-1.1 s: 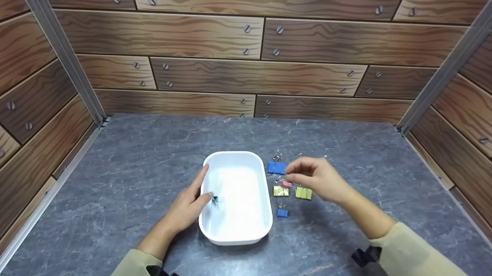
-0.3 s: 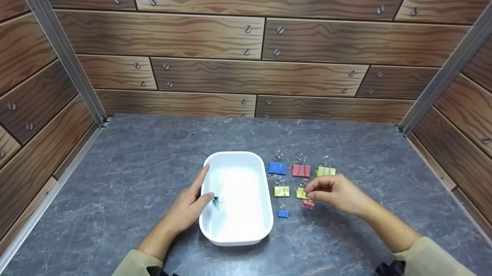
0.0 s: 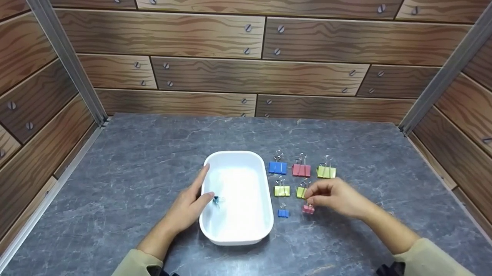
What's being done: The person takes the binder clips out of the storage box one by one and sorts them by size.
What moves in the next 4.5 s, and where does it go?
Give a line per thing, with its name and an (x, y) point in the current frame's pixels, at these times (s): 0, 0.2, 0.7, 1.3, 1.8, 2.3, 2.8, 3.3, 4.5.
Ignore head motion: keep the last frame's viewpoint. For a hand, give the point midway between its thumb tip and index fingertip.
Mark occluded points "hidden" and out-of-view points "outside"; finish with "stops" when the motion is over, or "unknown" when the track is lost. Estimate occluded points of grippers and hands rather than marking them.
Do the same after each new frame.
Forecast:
right hand: (312, 203) (312, 205) (311, 208) (311, 206) (311, 205) (311, 202) (311, 193) (281, 186) (233, 201)

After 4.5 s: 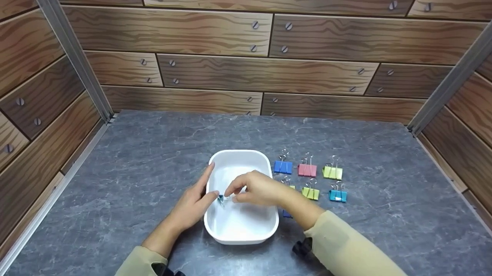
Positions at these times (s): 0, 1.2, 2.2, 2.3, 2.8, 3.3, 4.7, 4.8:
small teal binder clip: (221, 199) (222, 196) (227, 188) (228, 191) (229, 199) (228, 198) (317, 196) (320, 199)
right hand: (238, 200) (239, 203) (239, 193) (240, 196) (242, 201) (240, 198) (323, 194) (326, 197)

